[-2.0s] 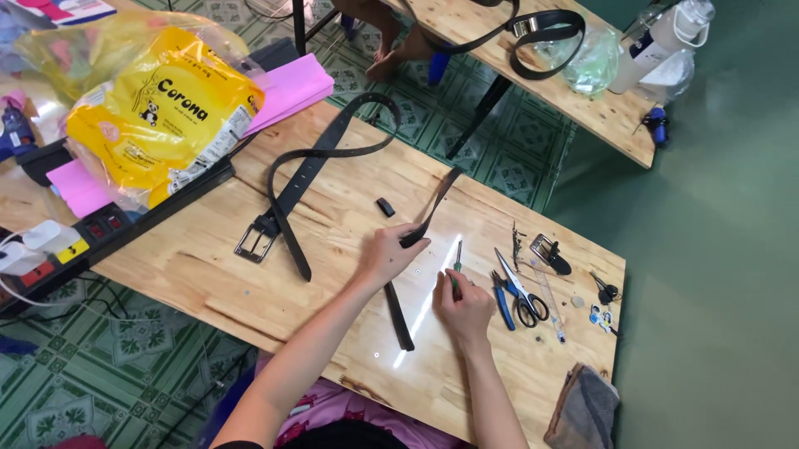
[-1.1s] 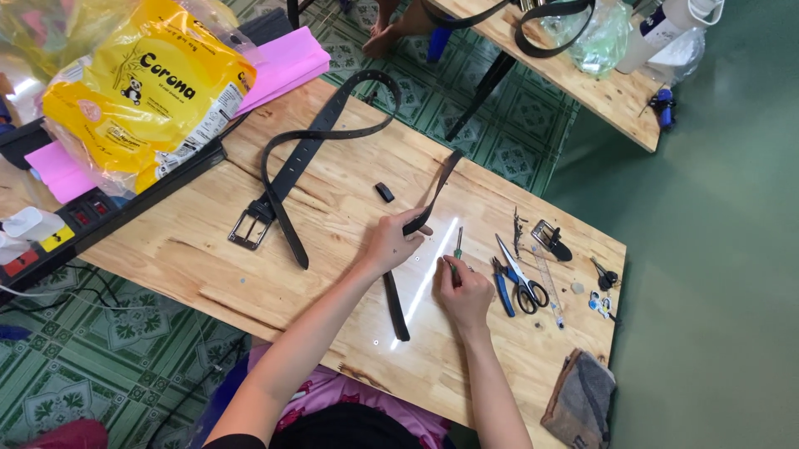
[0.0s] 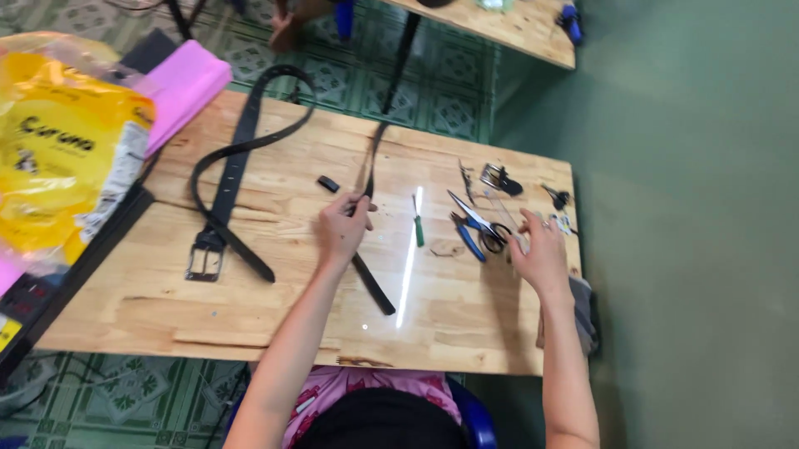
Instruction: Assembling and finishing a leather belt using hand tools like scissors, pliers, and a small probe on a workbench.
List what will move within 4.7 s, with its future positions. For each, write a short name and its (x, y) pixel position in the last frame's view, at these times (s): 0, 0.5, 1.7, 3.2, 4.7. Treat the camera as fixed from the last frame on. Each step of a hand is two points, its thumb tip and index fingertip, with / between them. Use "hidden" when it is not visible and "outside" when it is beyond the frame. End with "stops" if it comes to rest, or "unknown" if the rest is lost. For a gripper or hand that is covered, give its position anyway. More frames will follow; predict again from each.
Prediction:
black leather strap without buckle: (358, 206) (361, 206) (366, 205) (382, 214) (387, 212)
blue-handled cutting pliers: (468, 232) (468, 232) (466, 205) (413, 222) (415, 220)
left hand: (363, 202)/(370, 200) (370, 201)/(376, 202) (363, 204)/(371, 198) (384, 215)/(384, 212) (389, 212)/(395, 204)
right hand: (510, 238)/(521, 212) (486, 243)/(492, 235) (490, 214)/(472, 218) (403, 230)/(414, 203) (406, 224)/(418, 200)

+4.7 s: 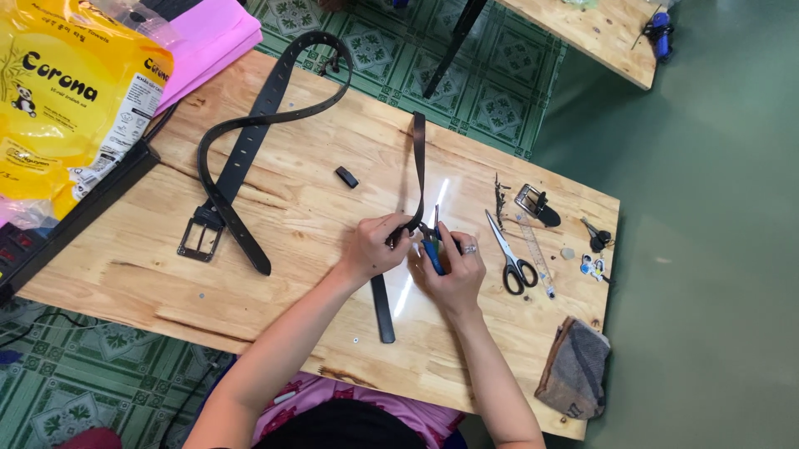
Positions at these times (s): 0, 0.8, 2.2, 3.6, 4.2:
black leather strap without buckle: (403, 229) (386, 220) (385, 218) (406, 231) (408, 232)
left hand: (406, 230)/(413, 223) (394, 219)/(394, 220) (393, 214)/(387, 225) (410, 234)/(412, 228) (412, 233)/(417, 224)

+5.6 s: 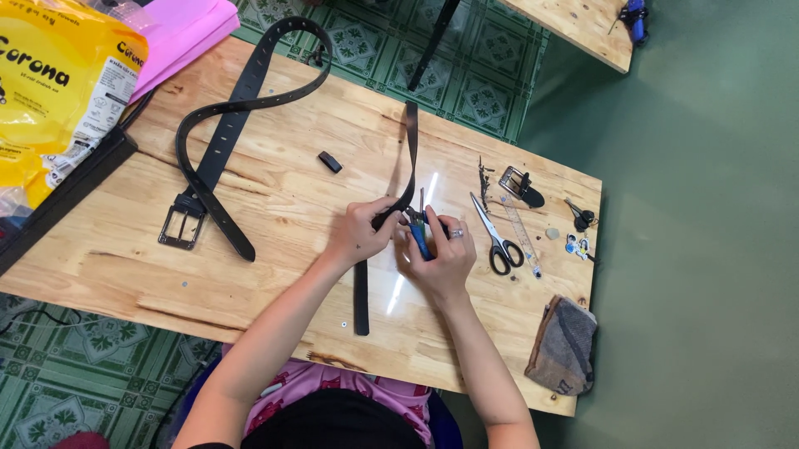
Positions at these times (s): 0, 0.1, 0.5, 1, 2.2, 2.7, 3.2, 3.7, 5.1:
black leather strap without buckle: (386, 216) (385, 216) (379, 210) (380, 210) (377, 212) (383, 211) (372, 204) (380, 209) (388, 217)
left hand: (398, 213)/(407, 207) (397, 214)/(406, 208) (391, 209)/(399, 206) (390, 207)/(393, 211) (387, 205)/(392, 213) (393, 195)/(386, 178) (389, 197)/(391, 185) (393, 204)/(398, 190) (390, 216)/(401, 206)

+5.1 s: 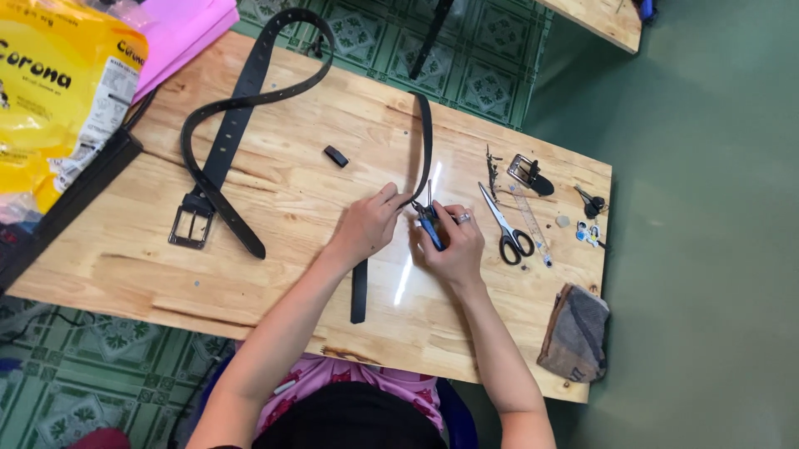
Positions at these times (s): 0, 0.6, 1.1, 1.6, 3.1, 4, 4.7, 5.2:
black leather strap without buckle: (397, 210) (386, 203) (380, 204) (369, 200) (373, 200) (364, 200) (366, 203) (377, 205)
blue-handled cutting pliers: (429, 222) (433, 219) (428, 217) (425, 218) (459, 210) stops
left hand: (399, 208)/(410, 198) (402, 202)/(405, 186) (411, 201)/(399, 178) (394, 193)/(381, 171) (389, 191)/(391, 186) (376, 189)/(377, 202) (382, 194)/(383, 202) (385, 193)/(390, 198)
right hand: (418, 229)/(433, 203) (420, 225)/(437, 203) (416, 223)/(437, 197) (413, 222)/(432, 200) (447, 216)/(469, 198) (404, 231)/(409, 231) (429, 228)/(423, 222) (421, 228)/(425, 217)

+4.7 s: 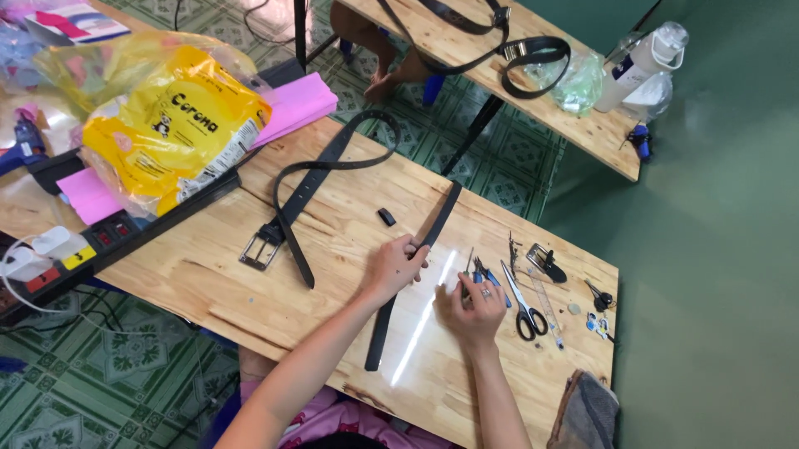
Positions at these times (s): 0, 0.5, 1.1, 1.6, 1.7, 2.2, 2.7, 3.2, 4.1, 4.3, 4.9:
black leather strap without buckle: (412, 254) (419, 259) (424, 261) (421, 261) (422, 261) (425, 267) stops
small green-handled screwdriver: (466, 276) (456, 275) (453, 278) (458, 275) (459, 275) (461, 276) (458, 276) (456, 277) (455, 282) stops
left hand: (427, 249)/(426, 256) (427, 250)/(430, 255) (426, 242)/(437, 259) (425, 258)/(434, 253) (424, 258)/(434, 254) (430, 263)/(435, 254) stops

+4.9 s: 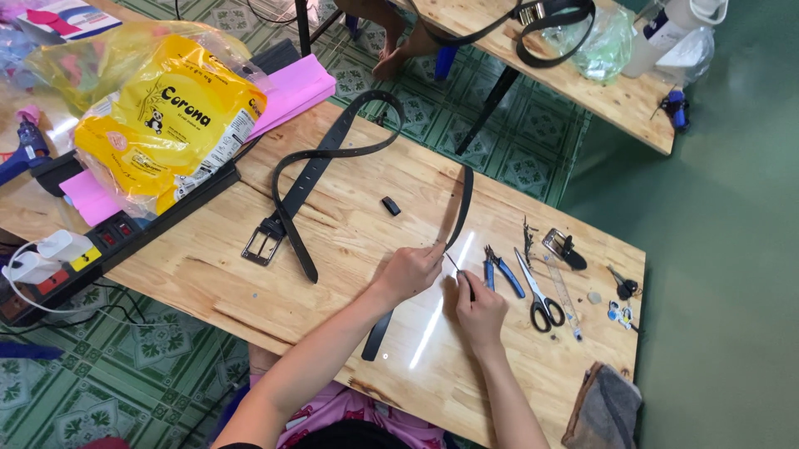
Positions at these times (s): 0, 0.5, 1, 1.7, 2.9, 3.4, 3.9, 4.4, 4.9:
left hand: (439, 257)/(442, 253) (439, 259)/(442, 256) (441, 260)/(459, 245) (448, 248)/(451, 250) stops

